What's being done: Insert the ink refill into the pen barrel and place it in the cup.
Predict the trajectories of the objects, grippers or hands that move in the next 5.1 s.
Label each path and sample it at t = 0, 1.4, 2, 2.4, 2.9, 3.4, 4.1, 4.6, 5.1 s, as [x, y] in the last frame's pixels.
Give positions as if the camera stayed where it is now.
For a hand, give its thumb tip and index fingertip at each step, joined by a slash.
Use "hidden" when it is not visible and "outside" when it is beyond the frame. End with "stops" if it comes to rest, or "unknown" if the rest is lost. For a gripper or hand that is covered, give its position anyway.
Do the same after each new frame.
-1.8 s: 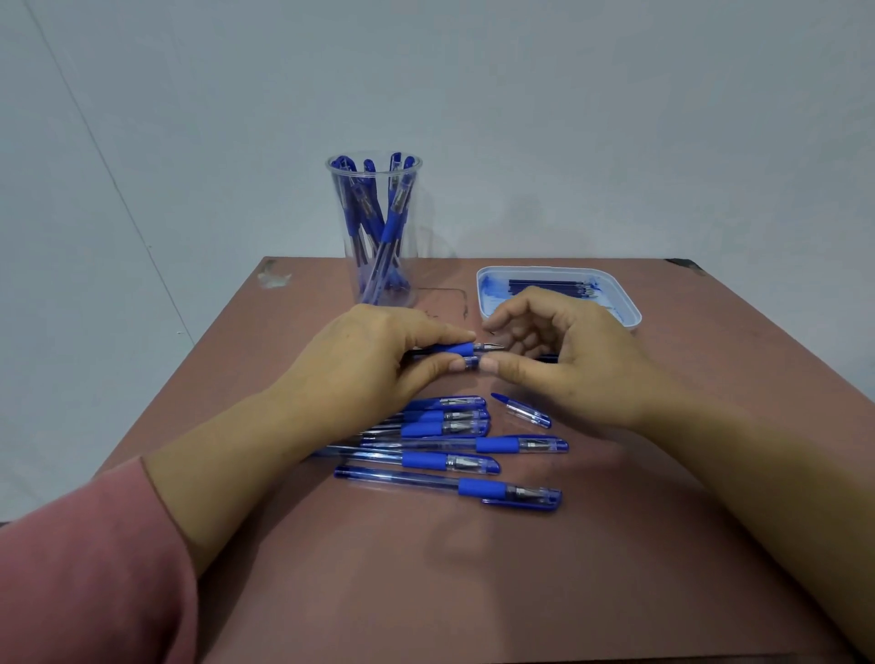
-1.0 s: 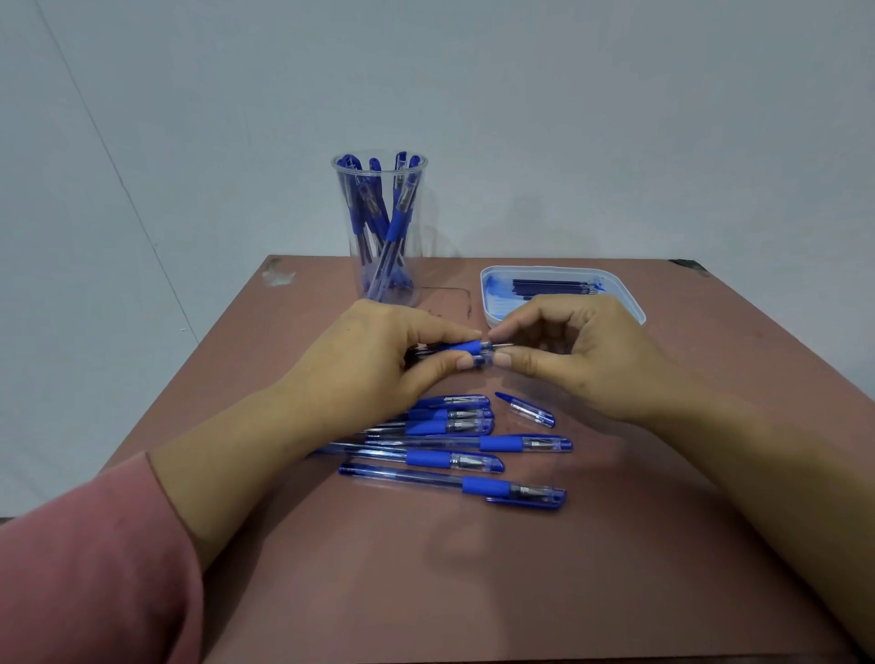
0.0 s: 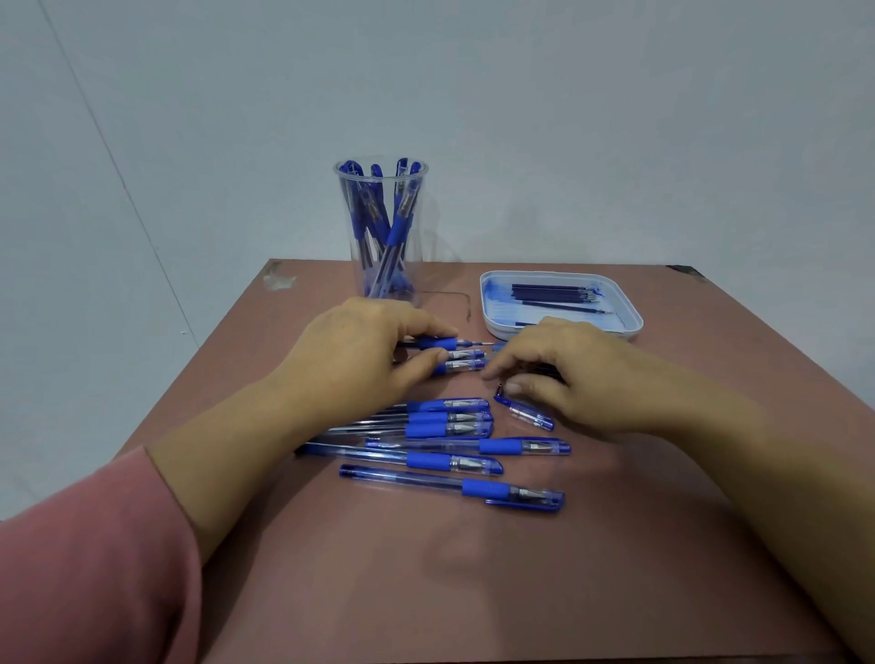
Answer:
clear pen barrel with blue grip: [427, 344] [443, 348] [433, 335] [437, 338] [435, 342] [433, 341] [435, 335] stops
thin blue ink refill: [470, 342] [538, 346] [577, 331] hidden hidden hidden hidden hidden hidden
thin blue ink refill: hidden hidden hidden hidden [555, 320] [547, 317] [569, 329] [552, 331] [535, 340]
left hand: [443, 350]/[458, 329] [462, 356]/[479, 329] [449, 340]/[462, 315] [452, 343]/[467, 317] [450, 348]/[465, 323] [450, 347]/[463, 320] [454, 342]/[466, 317] stops
right hand: [503, 381]/[477, 379] [508, 356]/[486, 332] [559, 337]/[543, 317] [561, 315]/[556, 333] [559, 309]/[548, 312] [542, 322]/[542, 317] [580, 342]/[562, 328] [555, 343]/[542, 330] [547, 350]/[531, 338]

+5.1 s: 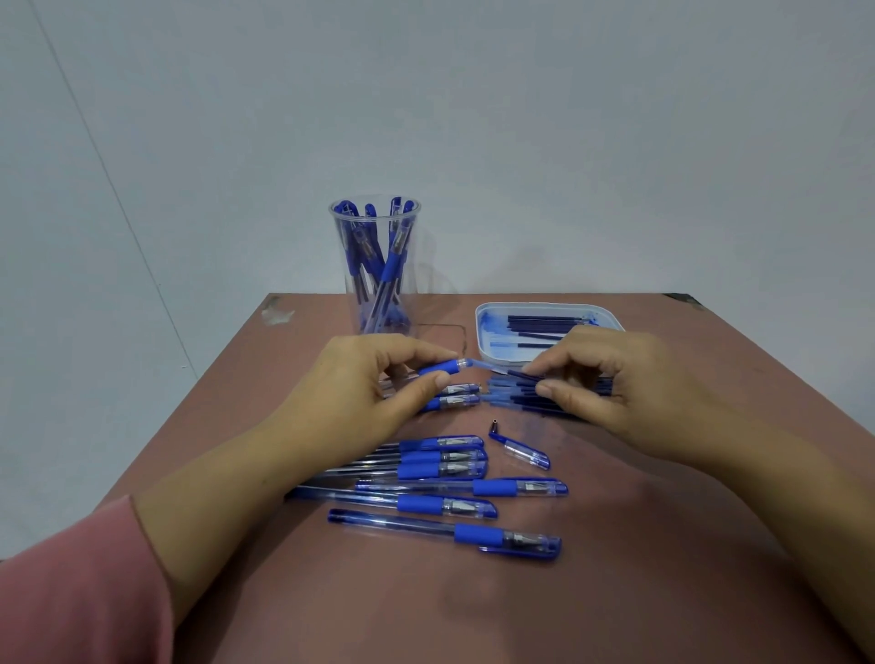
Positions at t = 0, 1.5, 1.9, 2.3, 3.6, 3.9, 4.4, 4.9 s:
clear pen barrel with blue grip: [427, 370] [427, 373] [421, 368] [423, 369] [438, 384] stops
silver cone pen tip: [494, 429] [494, 429] [494, 426] [514, 375] [487, 381] [486, 381] [488, 382] [481, 380]
thin blue ink refill: [528, 376] [470, 371] [464, 365] [468, 366] hidden hidden hidden hidden
left hand: [445, 377]/[461, 352] [446, 382]/[460, 352] [439, 376]/[454, 349] [440, 378]/[455, 350] [460, 390]/[474, 363] [460, 390]/[474, 364] [461, 390]/[475, 366] [454, 391]/[469, 366]
right hand: [540, 386]/[524, 374] [509, 393]/[487, 372] [496, 426]/[467, 413] [514, 387]/[510, 381] [483, 384]/[473, 371] [483, 381]/[475, 372] [483, 392]/[476, 364] [485, 402]/[486, 378]

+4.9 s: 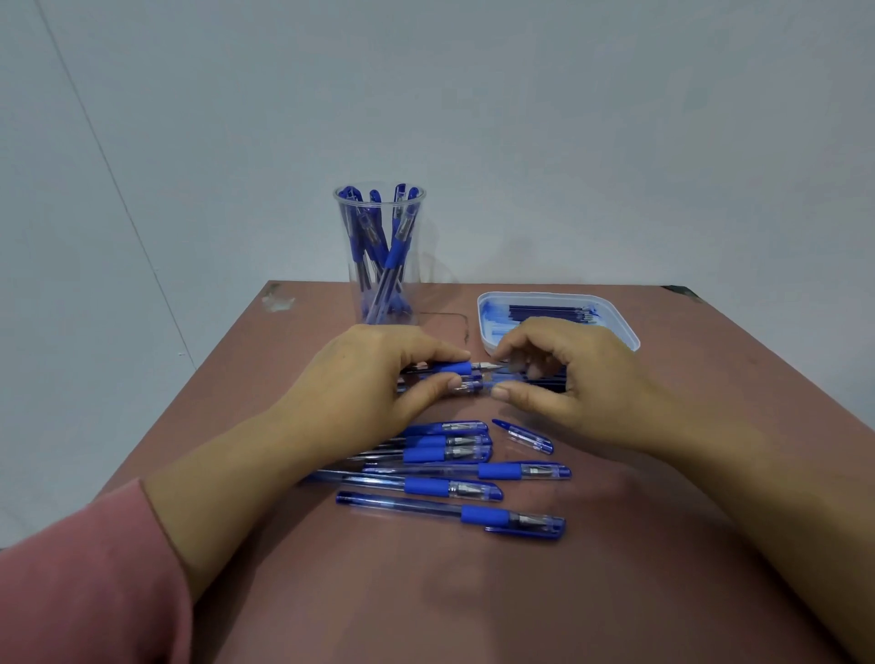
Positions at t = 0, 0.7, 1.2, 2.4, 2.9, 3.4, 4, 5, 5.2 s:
clear pen barrel with blue grip: [437, 368] [437, 362] [451, 370] [506, 139] [391, 256] hidden hidden hidden hidden
clear pen cap with blue clip: [526, 437] [540, 347] [505, 369] [569, 111] hidden hidden hidden hidden hidden
clear pen barrel with blue grip: hidden hidden hidden [424, 378] [424, 378] [424, 378] [424, 378] [465, 356] [458, 358]
clear pen cap with blue clip: hidden hidden hidden [465, 375] [465, 375] [465, 375] [462, 376] [524, 346] [516, 350]
left hand: [459, 377]/[474, 352] [447, 372]/[469, 341] [472, 379]/[479, 351] [455, 443]/[429, 359] [454, 440]/[431, 358] [453, 439]/[430, 358] [451, 433]/[428, 359] [495, 370]/[494, 343] [494, 375]/[487, 346]
right hand: [491, 386]/[492, 363] [535, 357]/[529, 346] [494, 377]/[486, 358] [562, 119]/[596, 97] [415, 181]/[412, 179] [492, 376]/[484, 362] [455, 396]/[458, 377] [513, 358]/[518, 347] [513, 364]/[515, 350]

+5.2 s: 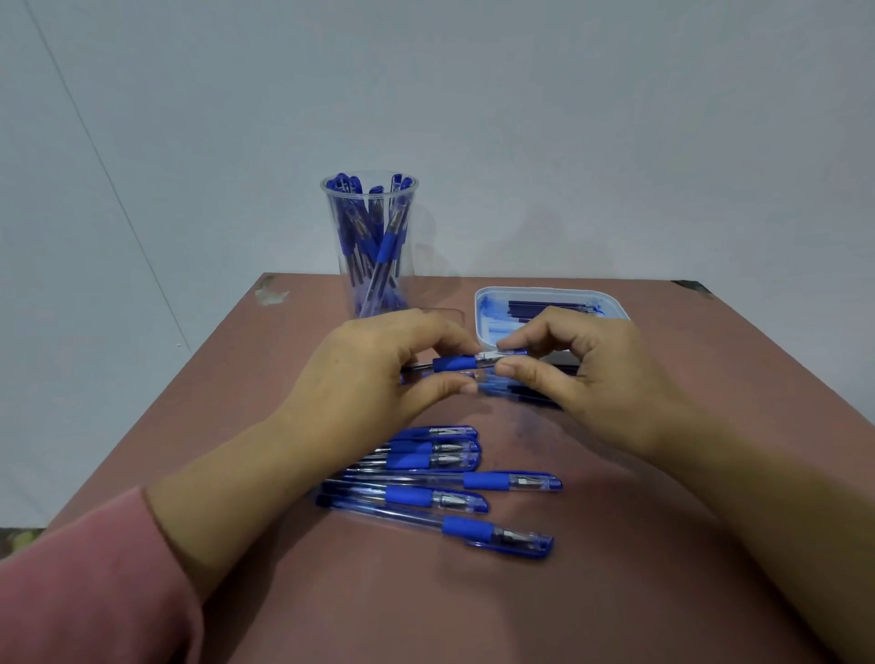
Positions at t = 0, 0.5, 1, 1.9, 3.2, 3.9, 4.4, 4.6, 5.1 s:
clear pen barrel with blue grip: [437, 364] [443, 359] [443, 373] [428, 370] [432, 359] [436, 365] [430, 357] [406, 345] [417, 353]
clear pen cap with blue clip: [502, 356] [504, 356] [504, 365] [520, 434] stops
silver cone pen tip: hidden hidden hidden [482, 369] [483, 358] [487, 363] [497, 354] [525, 368] [490, 415]
thin blue ink refill: hidden hidden hidden hidden hidden hidden hidden [452, 343] [466, 354]
left hand: [481, 381]/[476, 349] [480, 365]/[487, 332] [467, 376]/[496, 371] [462, 382]/[482, 347] [465, 369]/[480, 335] [468, 373]/[484, 341] [453, 361]/[469, 339] [428, 347]/[440, 326] [434, 362]/[448, 332]
right hand: [500, 369]/[502, 355] [493, 357]/[501, 354] [500, 365]/[496, 360] [502, 411]/[510, 390] [484, 372]/[480, 354] [480, 373]/[476, 354] [487, 363]/[490, 347] [515, 374]/[515, 367] [507, 369]/[492, 357]

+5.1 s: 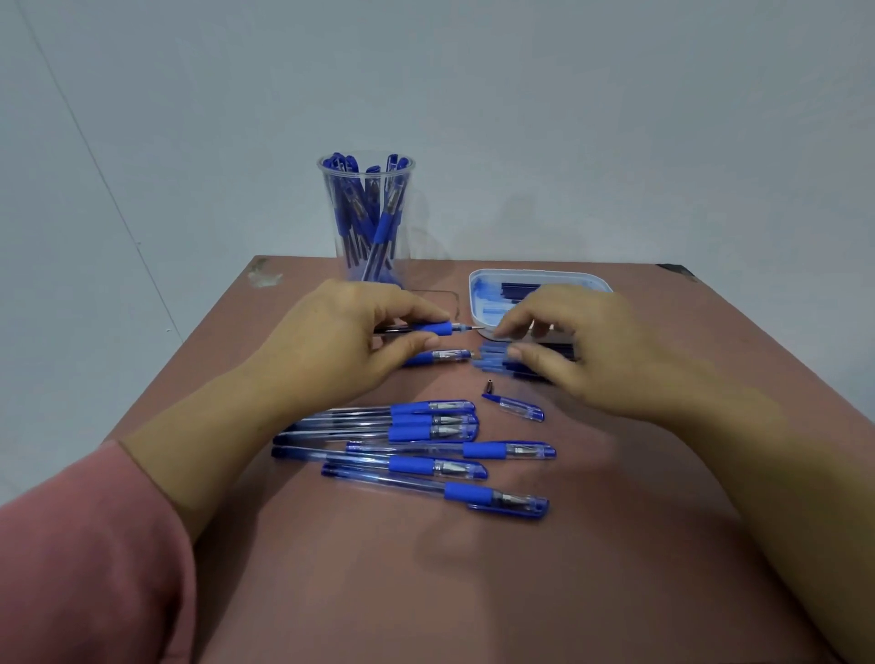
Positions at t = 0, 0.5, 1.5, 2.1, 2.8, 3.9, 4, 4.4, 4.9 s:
thin blue ink refill: [468, 327] [495, 327] [551, 316] [574, 330] [539, 389] stops
thin blue ink refill: hidden hidden hidden [538, 312] [539, 313] [524, 328] [522, 329] [516, 335] [508, 334]
left hand: [433, 339]/[446, 310] [444, 341]/[461, 312] [428, 334]/[443, 308] [426, 328]/[438, 301] [427, 328]/[439, 303] [436, 323]/[447, 296] [432, 327]/[443, 300] [449, 340]/[457, 311] [462, 339]/[466, 313]
right hand: [504, 344]/[490, 333] [515, 340]/[506, 321] [539, 325]/[526, 307] [540, 343]/[532, 323] [533, 315]/[532, 316] [527, 340]/[512, 318] [528, 340]/[511, 321] [510, 348]/[507, 313] [519, 348]/[512, 331]

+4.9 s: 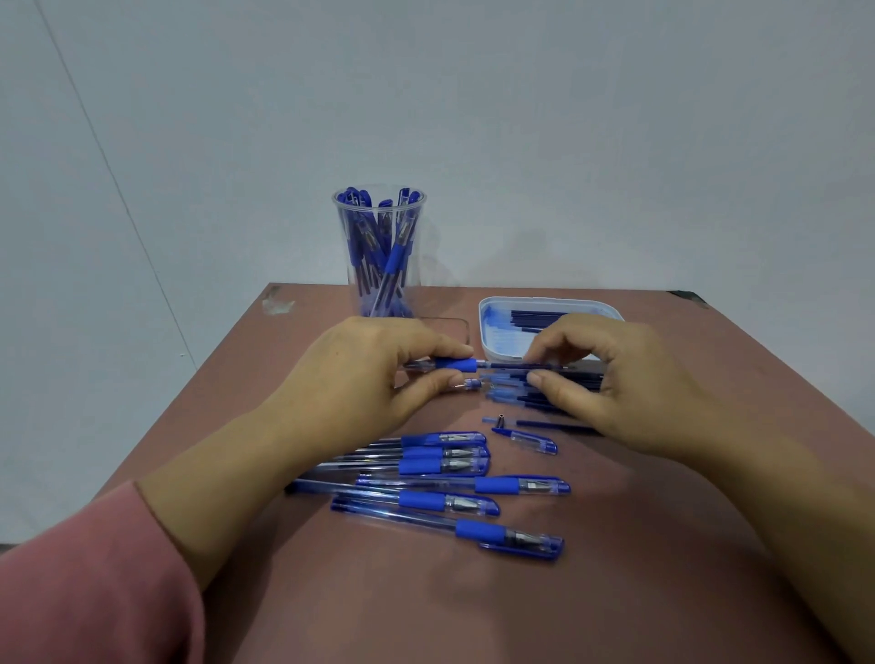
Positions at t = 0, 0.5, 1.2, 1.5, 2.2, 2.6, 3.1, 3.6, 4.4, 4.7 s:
silver cone pen tip: [499, 420] [499, 420] [494, 408] [511, 360] [498, 357] [499, 361] [500, 361] [501, 363] [500, 370] [501, 371]
thin blue ink refill: [520, 366] [494, 376] [479, 360] [481, 356] hidden hidden hidden hidden hidden hidden
left hand: [474, 371]/[477, 344] [473, 379]/[479, 355] [444, 370]/[457, 342] [443, 368]/[460, 338] [464, 367]/[475, 341] [473, 370]/[484, 346] [473, 371]/[484, 347] [475, 372]/[484, 347] [476, 380]/[490, 356] [475, 379]/[485, 356]
right hand: [531, 379]/[524, 363] [508, 382]/[495, 371] [496, 410]/[480, 406] [515, 370]/[506, 356] [492, 369]/[486, 343] [493, 365]/[488, 352] [489, 377]/[483, 338] [495, 363]/[492, 362] [491, 384]/[491, 370] [487, 381]/[494, 369]

